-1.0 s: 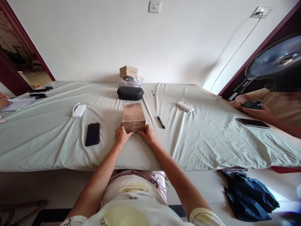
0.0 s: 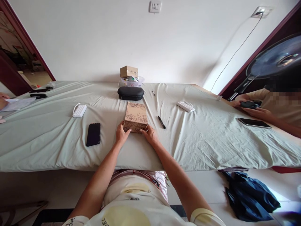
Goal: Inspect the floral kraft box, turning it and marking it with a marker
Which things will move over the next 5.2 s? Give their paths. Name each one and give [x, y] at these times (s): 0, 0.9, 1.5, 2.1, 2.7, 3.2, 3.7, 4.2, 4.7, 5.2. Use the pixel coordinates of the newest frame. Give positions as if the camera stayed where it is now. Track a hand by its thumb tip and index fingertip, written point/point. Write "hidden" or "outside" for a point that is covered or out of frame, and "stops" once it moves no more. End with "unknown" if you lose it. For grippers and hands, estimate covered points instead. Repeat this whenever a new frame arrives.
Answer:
left hand: [129, 129]/[123, 121] [128, 127]/[126, 121] [124, 125]/[126, 120] [125, 124]/[120, 118] [128, 126]/[126, 119] [132, 129]/[128, 122] [128, 125]/[122, 119] [131, 128]/[129, 125] [128, 127]/[129, 122] [131, 127]/[130, 121]
right hand: [141, 129]/[143, 128] [141, 131]/[143, 133] [144, 129]/[148, 119] [145, 127]/[144, 125] [147, 126]/[146, 121] [150, 125]/[149, 120] [147, 126]/[146, 122] [144, 128]/[145, 124] [142, 129]/[145, 121] [151, 125]/[150, 119]

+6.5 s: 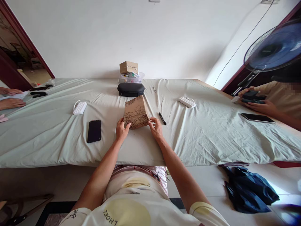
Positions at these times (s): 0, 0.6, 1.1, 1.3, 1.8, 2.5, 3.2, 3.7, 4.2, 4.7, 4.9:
right hand: [148, 121]/[149, 120] [147, 121]/[150, 115] [145, 122]/[147, 117] [144, 124]/[146, 117] [144, 127]/[146, 127] [142, 126]/[146, 127] [149, 120]/[149, 117] [143, 127]/[145, 125] stops

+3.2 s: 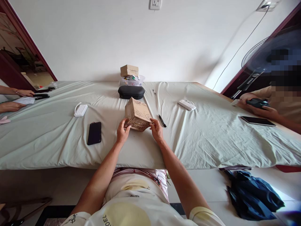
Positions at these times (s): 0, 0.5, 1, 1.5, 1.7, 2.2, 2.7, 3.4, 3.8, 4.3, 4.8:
floral kraft box: [138, 114] [137, 115] [138, 115] [138, 115] [138, 115] [144, 115] [136, 115] [138, 115] [138, 114] [136, 116] [137, 117]
left hand: [130, 125]/[126, 119] [131, 126]/[130, 124] [129, 127]/[129, 126] [129, 127]/[130, 128] [130, 127]/[130, 125] [131, 127]/[133, 121] [132, 126]/[127, 124] [134, 130]/[126, 117] [132, 129]/[127, 117] stops
right hand: [149, 123]/[149, 119] [143, 130]/[145, 128] [143, 130]/[145, 130] [142, 131]/[145, 130] [142, 130]/[145, 130] [147, 128]/[154, 115] [147, 124]/[149, 119] [142, 129]/[147, 126] [142, 129]/[147, 127] [142, 130]/[145, 124] [141, 129]/[145, 121]

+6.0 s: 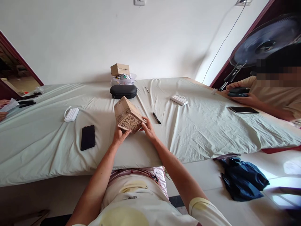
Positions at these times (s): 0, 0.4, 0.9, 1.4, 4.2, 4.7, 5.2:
right hand: [142, 123]/[141, 117] [138, 126]/[139, 122] [138, 127]/[139, 123] [158, 129]/[158, 126] unknown

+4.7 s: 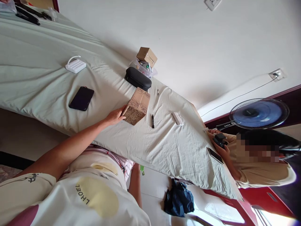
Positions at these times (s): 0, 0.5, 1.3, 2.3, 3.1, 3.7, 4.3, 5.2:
floral kraft box: [137, 107] [136, 107] [136, 107] [135, 106] [136, 106] [139, 106] [135, 105] [131, 105]
left hand: [124, 117]/[127, 107] [124, 117]/[127, 106] [124, 121]/[125, 109] [123, 118]/[124, 112] [123, 117]/[125, 111] [123, 113]/[125, 106] [126, 114]/[123, 101] [124, 115]/[120, 100]

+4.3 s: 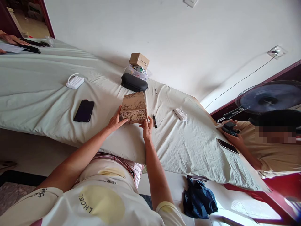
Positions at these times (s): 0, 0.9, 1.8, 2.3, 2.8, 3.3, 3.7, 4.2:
right hand: [146, 119]/[146, 116] [137, 120]/[140, 121] [136, 121]/[139, 122] [136, 121]/[139, 122] [134, 122]/[140, 126] [134, 122]/[138, 124] [135, 122]/[138, 124] [138, 120]/[139, 122]

